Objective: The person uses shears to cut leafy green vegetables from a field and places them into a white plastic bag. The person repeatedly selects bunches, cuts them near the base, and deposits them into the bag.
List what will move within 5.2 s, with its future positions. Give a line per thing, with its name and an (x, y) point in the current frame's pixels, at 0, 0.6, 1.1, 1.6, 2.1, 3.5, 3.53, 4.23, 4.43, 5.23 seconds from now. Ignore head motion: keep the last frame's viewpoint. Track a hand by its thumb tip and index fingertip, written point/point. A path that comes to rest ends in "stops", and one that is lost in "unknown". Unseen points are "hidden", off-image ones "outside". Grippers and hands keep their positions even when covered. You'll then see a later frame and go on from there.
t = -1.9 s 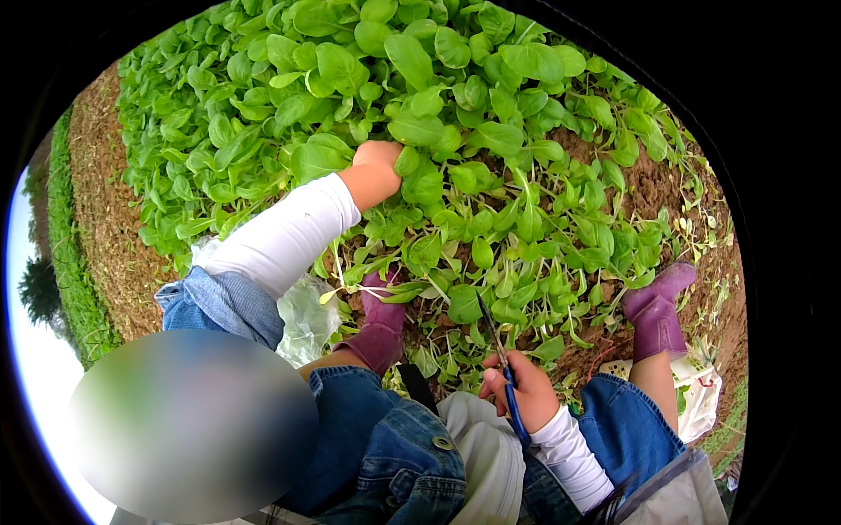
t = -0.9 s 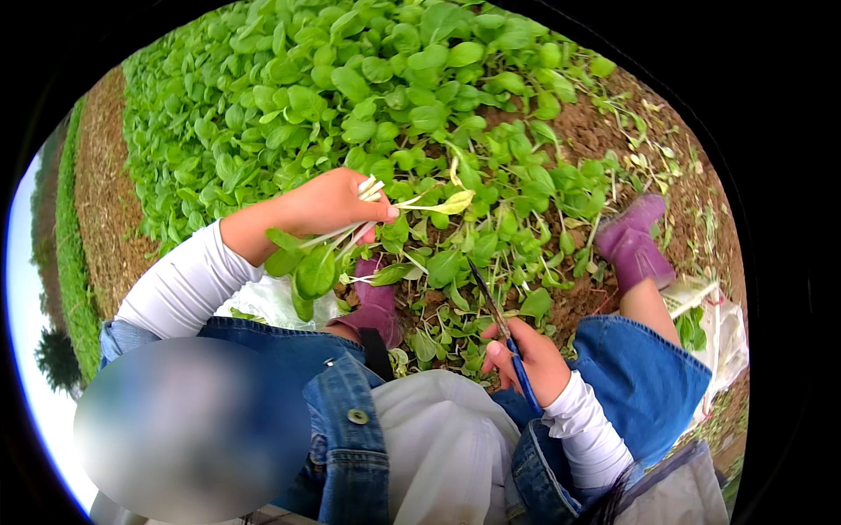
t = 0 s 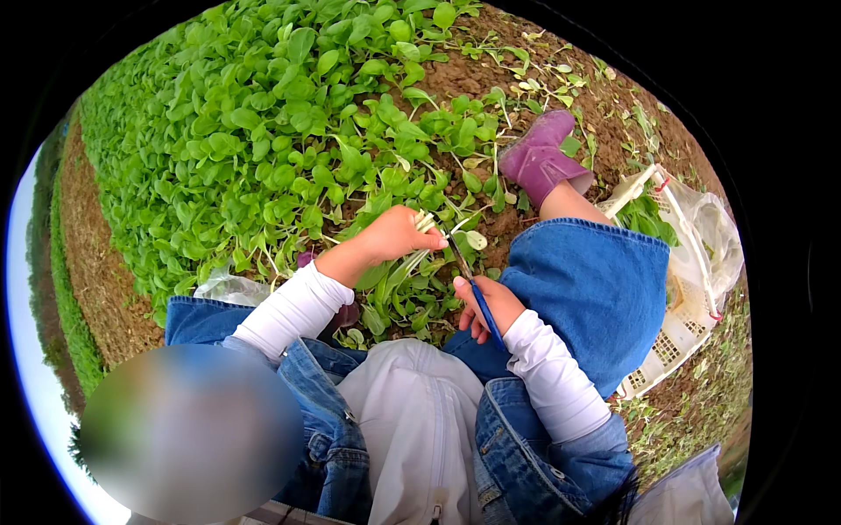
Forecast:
blue-handled shears: (473, 283) (484, 268) (458, 253) (454, 245) (462, 248) (446, 256) (441, 258) (455, 285) (453, 289) (455, 299)
bunch of leafy greens: (397, 261) (355, 236) (265, 197) (240, 146) (236, 174) (229, 153) (220, 154) (367, 265) (369, 272) (389, 312)
left hand: (445, 244)/(438, 244) (391, 203)/(392, 206) (305, 199)/(304, 201) (284, 142)/(286, 140) (272, 184)/(273, 177) (272, 161)/(270, 155) (272, 162)/(269, 155) (398, 234)/(401, 230) (406, 245)/(406, 247) (411, 293)/(409, 287)
right hand: (457, 279)/(462, 303) (476, 249)/(462, 273) (450, 242)/(437, 265) (445, 240)/(434, 260) (446, 243)/(437, 260) (430, 251)/(425, 269) (426, 254)/(422, 272) (436, 290)/(464, 297) (436, 294)/(466, 300) (435, 295)/(460, 323)

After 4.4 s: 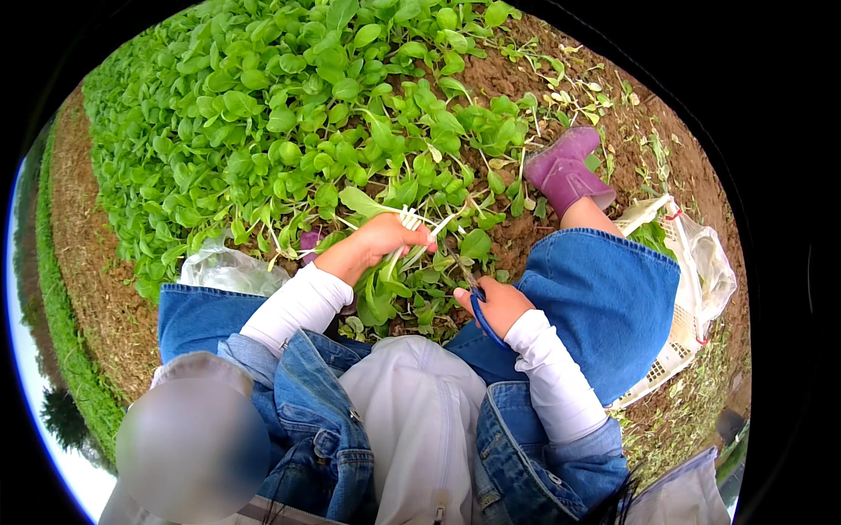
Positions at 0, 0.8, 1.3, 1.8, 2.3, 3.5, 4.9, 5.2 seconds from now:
blue-handled shears: (474, 287) (469, 297) (479, 263) (458, 274) (457, 273) (453, 276) (533, 227) (535, 219)
bunch of leafy greens: (389, 261) (395, 303) (261, 114) (272, 134) (279, 117) (360, 250) (398, 206) (404, 212)
left hand: (432, 238)/(431, 239) (421, 286)/(418, 279) (316, 96)/(312, 94) (307, 120)/(309, 114) (327, 105)/(320, 109) (401, 216)/(400, 215) (383, 157)/(404, 152) (405, 162)/(418, 158)
right hand: (459, 292)/(484, 300) (450, 290)/(470, 322) (458, 267)/(482, 281) (442, 282)/(469, 274) (439, 279)/(466, 273) (435, 276)/(450, 298) (507, 215)/(505, 226) (486, 223)/(511, 216)

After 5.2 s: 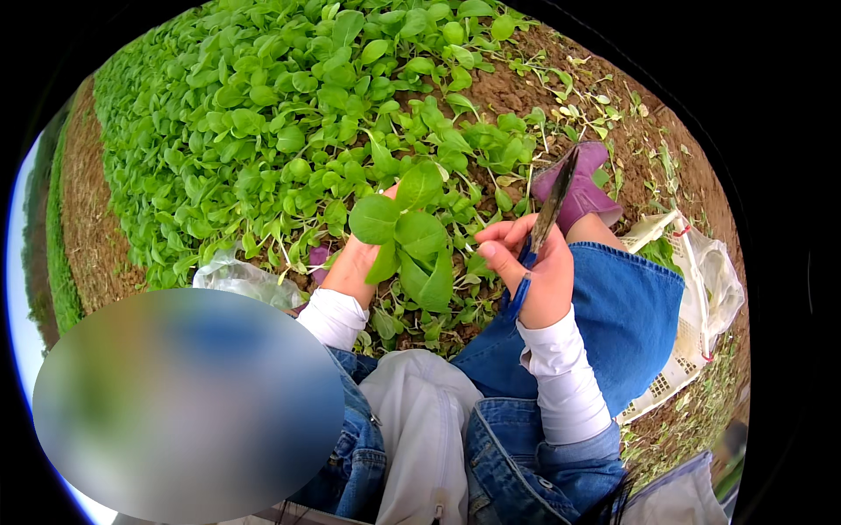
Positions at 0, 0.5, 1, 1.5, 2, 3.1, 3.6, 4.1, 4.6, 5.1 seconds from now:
blue-handled shears: (534, 247) (488, 272) (521, 273) (499, 303) (490, 294) (641, 121) (681, 289) (627, 276) (625, 262) (635, 274)
bunch of leafy greens: (406, 235) (411, 236) (385, 232) (366, 236) (347, 248) (620, 74) (682, 290) (643, 272) (642, 261) (644, 259)
left hand: (406, 185)/(420, 180) (384, 178)/(396, 178) (359, 170)/(369, 168) (340, 164)/(350, 153) (320, 158)/(338, 150) (634, 19)/(660, 60) (654, 93)/(635, 78) (268, 118)/(282, 117) (301, 156)/(310, 152) (327, 157)/(334, 152)
right hand: (484, 251)/(510, 243) (455, 266)/(481, 246) (466, 260)/(496, 262) (456, 274)/(488, 275) (448, 275)/(479, 272) (614, 128)/(656, 100) (672, 288)/(686, 274) (622, 283)/(620, 267) (618, 271)/(614, 258) (628, 282)/(627, 273)

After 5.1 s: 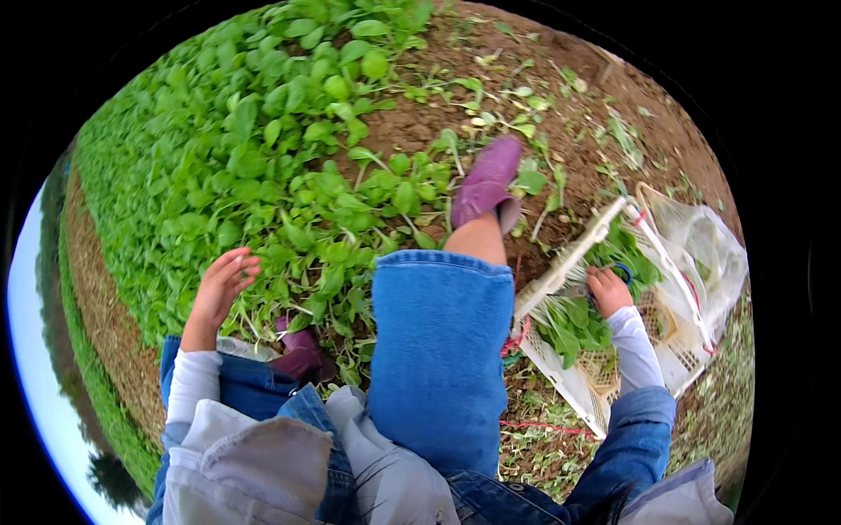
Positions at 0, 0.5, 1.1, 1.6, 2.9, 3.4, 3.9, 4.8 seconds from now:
blue-handled shears: (602, 280) (637, 312) (392, 283) (382, 262) (364, 360) (375, 364) (383, 350) (365, 350)
small bunch of leafy greens: hidden hidden (327, 280) (350, 296) (311, 337) (328, 364) (334, 307) (311, 302)
left hand: (238, 260)/(248, 249) (288, 267)/(293, 263) (322, 266)/(322, 263) (346, 268)/(346, 268) (317, 319)/(325, 317) (341, 339)/(344, 342) (334, 276)/(331, 274) (301, 270)/(306, 275)
right hand: (595, 290)/(591, 281) (637, 316)/(632, 303) (409, 242)/(377, 224) (376, 245)/(378, 243) (342, 360)/(369, 377) (355, 365)/(379, 389) (363, 352)/(386, 372) (342, 351)/(364, 366)

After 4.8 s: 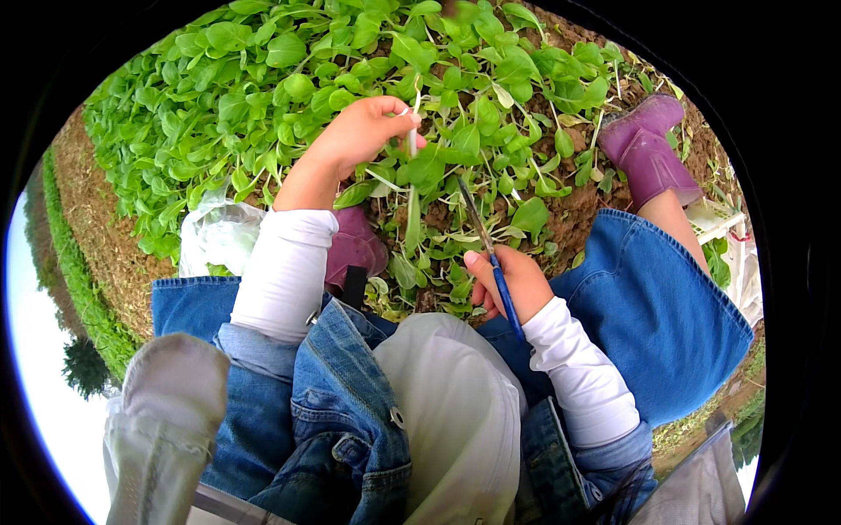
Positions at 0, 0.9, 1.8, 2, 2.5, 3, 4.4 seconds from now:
blue-handled shears: (494, 260) (501, 279) (489, 297) (486, 300) (481, 289) stops
small bunch of leafy greens: (415, 171) (406, 255) (410, 176) (422, 183) (439, 191) (418, 175) (444, 180)
left hand: (417, 120)/(415, 129) (465, 218)/(462, 219) (409, 148)/(406, 150) (435, 149)/(429, 150) (453, 145)/(435, 149) (446, 137)/(428, 140) (444, 140)/(447, 138)
right hand: (467, 255)/(478, 278) (477, 274)/(491, 307) (473, 295)/(506, 308) (468, 296)/(502, 306) (465, 287)/(495, 296) stops

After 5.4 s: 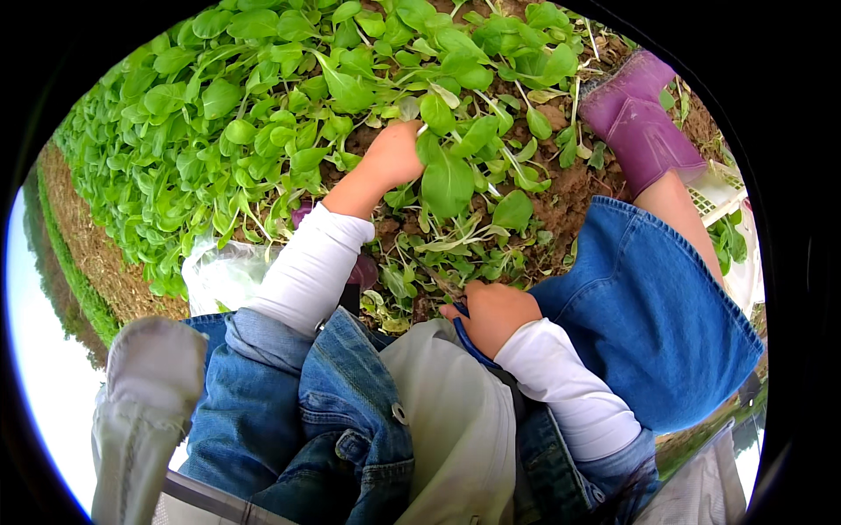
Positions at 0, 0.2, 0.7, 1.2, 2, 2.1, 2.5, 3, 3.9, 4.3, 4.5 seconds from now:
blue-handled shears: (459, 310) (458, 313) (458, 327) (452, 331) (546, 327) (553, 324) (508, 315) (483, 305) (488, 292) (484, 292) (477, 294)
small bunch of leafy greens: (440, 171) (401, 73) (400, 137) (398, 112) (383, 240) (378, 254) (387, 288) (381, 299) (322, 194) (283, 188) (289, 187)
left hand: (438, 146)/(424, 136) (407, 86)/(418, 89) (482, 160)/(465, 161) (478, 123)/(451, 114) (400, 201)/(418, 200) (390, 219)/(410, 213) (385, 237)/(399, 238) (408, 253)/(412, 254) (356, 198)/(343, 202) (305, 188)/(301, 185) (311, 189)/(304, 189)
right hand: (446, 309)/(479, 309) (445, 312)/(478, 310) (453, 321)/(480, 315) (470, 319)/(473, 309) (514, 337)/(538, 344) (520, 335)/(537, 352) (478, 326)/(504, 335) (456, 317)/(485, 329) (469, 297)/(501, 319) (465, 299)/(496, 307) (457, 300)/(489, 308)

